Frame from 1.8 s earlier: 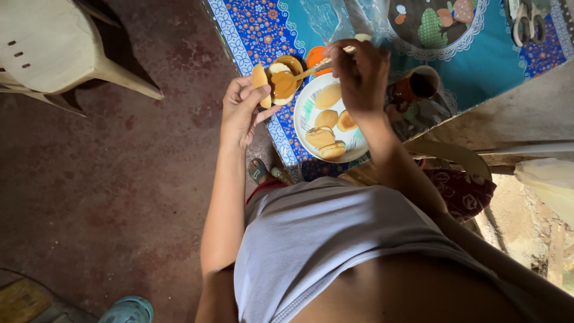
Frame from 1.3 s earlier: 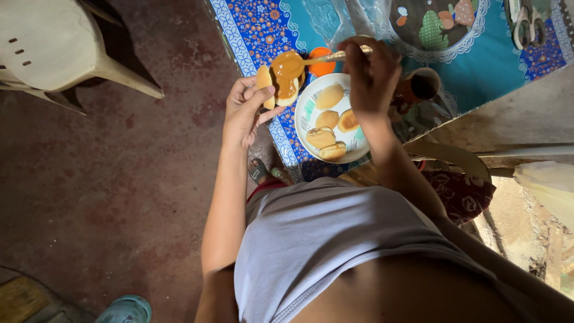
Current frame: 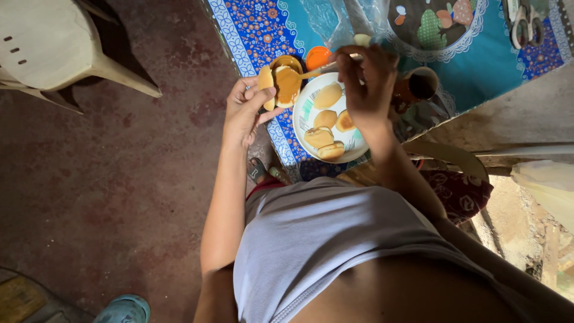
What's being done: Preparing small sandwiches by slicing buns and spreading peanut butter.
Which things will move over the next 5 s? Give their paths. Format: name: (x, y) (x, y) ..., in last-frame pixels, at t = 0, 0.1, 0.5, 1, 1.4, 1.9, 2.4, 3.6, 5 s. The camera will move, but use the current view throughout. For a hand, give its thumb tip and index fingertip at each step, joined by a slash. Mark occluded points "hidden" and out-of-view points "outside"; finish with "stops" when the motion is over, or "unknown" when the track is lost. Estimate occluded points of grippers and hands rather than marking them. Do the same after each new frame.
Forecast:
metal spoon: (314, 73) (316, 67) (315, 57) (314, 64) (315, 64) (317, 63) (317, 63) (317, 63) (314, 76)
small sliced bun: (275, 87) (275, 89) (262, 97) (264, 104) (276, 104) (307, 115) (356, 126) (356, 143) (356, 143)
small sliced bun with browned top: (346, 120) (346, 120) (346, 120) (346, 120) (346, 120) (346, 120) (346, 120) hidden (274, 118)
left hand: (272, 89)/(266, 80) (272, 90)/(267, 81) (257, 99)/(250, 90) (259, 106)/(253, 96) (272, 106)/(266, 96) (313, 123)/(302, 107) (310, 123)/(307, 112) (345, 114)/(360, 96) (274, 123)/(258, 105)
right hand: (345, 58)/(338, 60) (344, 53)/(337, 55) (341, 40)/(336, 43) (340, 54)/(334, 53) (337, 59)/(337, 54) (330, 109)/(319, 115) (363, 127)/(358, 124) (370, 133)/(381, 121) (340, 74)/(333, 70)

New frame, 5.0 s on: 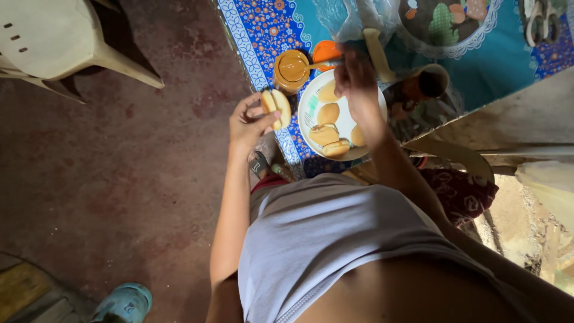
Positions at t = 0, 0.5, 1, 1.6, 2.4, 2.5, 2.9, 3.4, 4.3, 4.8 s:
metal spoon: (318, 66) (324, 70) (323, 82) (325, 92) (357, 66) (354, 72) (350, 80) (344, 77) (310, 104) (328, 88)
small sliced bun with browned top: (277, 109) (274, 95) (281, 90) (277, 88) (279, 82) (279, 81) (279, 79) (278, 82) stops
left hand: (277, 114)/(261, 95) (274, 100)/(261, 86) (285, 93)/(268, 78) (277, 89)/(262, 78) (272, 82)/(264, 71) (273, 81)/(264, 70) (276, 78)/(264, 66) (276, 82)/(263, 70) (262, 74)/(262, 73) (270, 79)/(259, 70)
right hand: (346, 63)/(339, 59) (352, 74)/(339, 71) (355, 86)/(343, 101) (352, 85)/(339, 89) (390, 67)/(376, 69) (386, 75)/(370, 80) (382, 79)/(371, 81) (387, 76)/(371, 92) (338, 136)/(321, 127) (366, 113)/(352, 103)

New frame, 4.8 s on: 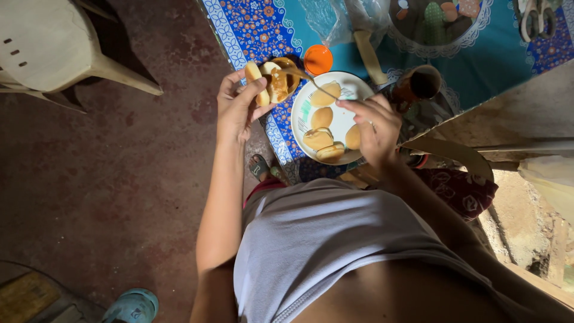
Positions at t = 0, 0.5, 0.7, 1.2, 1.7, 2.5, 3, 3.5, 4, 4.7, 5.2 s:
metal spoon: (318, 87) (299, 105) (299, 110) (322, 93) (323, 88) (327, 72) (325, 76) (332, 69) (327, 99) (313, 66) (313, 69)
small sliced bun with browned top: (267, 83) (268, 83) (265, 81) (264, 85) (277, 90) (279, 93) (280, 94) (279, 92) (272, 87) (252, 97) (266, 100)
left hand: (262, 80)/(251, 71) (255, 78)/(255, 72) (251, 75)/(252, 72) (256, 82)/(248, 73) (276, 97)/(261, 71) (278, 100)/(262, 75) (280, 102)/(265, 75) (277, 100)/(263, 75) (267, 91)/(254, 73) (245, 101)/(233, 85) (260, 105)/(249, 88)
right hand: (358, 111)/(343, 102) (344, 133)/(322, 124) (339, 142)/(317, 133) (366, 120)/(352, 112) (359, 83)/(346, 82) (365, 66)/(355, 63) (364, 67)/(355, 63) (376, 59)/(367, 59) (366, 91)/(356, 94) (349, 61)/(340, 65) (337, 76)/(331, 77)

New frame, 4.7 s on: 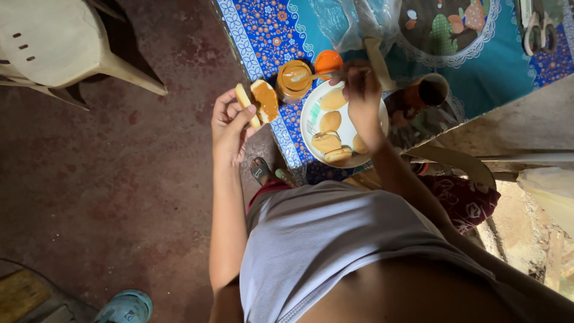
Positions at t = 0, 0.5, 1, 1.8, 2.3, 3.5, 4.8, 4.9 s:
small sliced bun with browned top: (258, 103) (272, 107) (313, 119) (330, 123) (322, 131) (348, 122) stops
left hand: (252, 107)/(240, 91) (266, 111)/(255, 94) (306, 123)/(298, 103) (331, 138)/(327, 113) (319, 141)/(316, 128) (335, 138)/(325, 107) (329, 122)/(317, 105) (336, 126)/(329, 115)
right hand: (354, 71)/(345, 74) (342, 85)/(336, 85) (352, 116)/(327, 121) (358, 129)/(338, 125) (445, 138)/(389, 130) (379, 155)/(368, 143) (353, 152)/(356, 136) (351, 142)/(354, 126)

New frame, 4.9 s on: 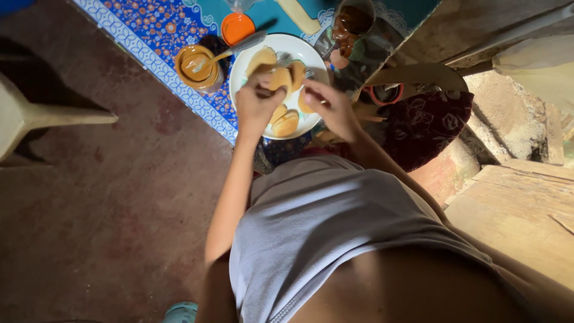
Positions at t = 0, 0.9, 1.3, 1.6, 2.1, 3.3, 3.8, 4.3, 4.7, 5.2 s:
metal spoon: (226, 54) (226, 54) (226, 54) (226, 54) (226, 54) (219, 83) (191, 109) (197, 112) (203, 108) (215, 92)
small oval sliced bun: (279, 80) (240, 112) (235, 114) (234, 117) (233, 119) (186, 101) (190, 97) (186, 96) (182, 95) (177, 93)
left hand: (284, 89)/(274, 79) (237, 108)/(238, 101) (234, 109)/(237, 106) (237, 113)/(237, 109) (227, 115)/(234, 112) (171, 100)/(188, 99) (177, 97)/(190, 99) (174, 96)/(187, 99) (179, 98)/(186, 92) (170, 97)/(179, 95)
right hand: (306, 99)/(305, 81) (250, 110)/(242, 100) (245, 117)/(234, 102) (243, 120)/(229, 97) (241, 115)/(225, 100) (274, 73)/(261, 74) (233, 109)/(225, 103) (232, 116)/(227, 111) (242, 111)/(235, 106) (274, 90)/(265, 86)

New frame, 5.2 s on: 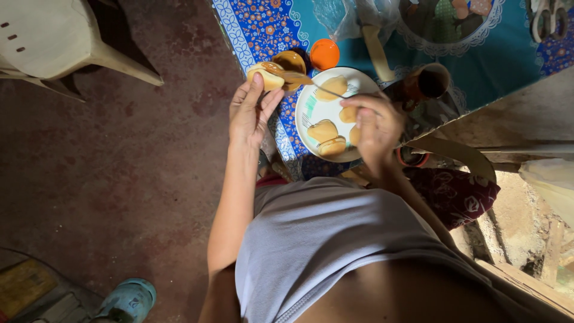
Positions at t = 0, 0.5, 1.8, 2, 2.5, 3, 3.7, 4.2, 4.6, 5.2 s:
metal spoon: (317, 86) (327, 93) (351, 86) (350, 87) (326, 84) (337, 85) (347, 76) (347, 96) (343, 109) (357, 52)
small oval sliced bun: (266, 76) (277, 80) (295, 98) (297, 98) (301, 103) (301, 108) (301, 117) (293, 131) (291, 134) (292, 127)
left hand: (256, 77)/(262, 79) (281, 83)/(265, 75) (292, 98)/(287, 92) (295, 99)/(288, 88) (310, 107)/(298, 91) (301, 107)/(294, 98) (294, 114)/(299, 103) (287, 126)/(296, 116) (284, 126)/(293, 118) (288, 125)/(290, 114)
right hand: (365, 104)/(353, 99) (357, 105)/(347, 102) (376, 69)/(369, 77) (369, 67)/(361, 77) (327, 70)/(326, 76) (350, 71)/(343, 78) (409, 60)/(388, 67) (401, 83)/(386, 90) (397, 98)/(380, 102) (403, 41)/(391, 49)

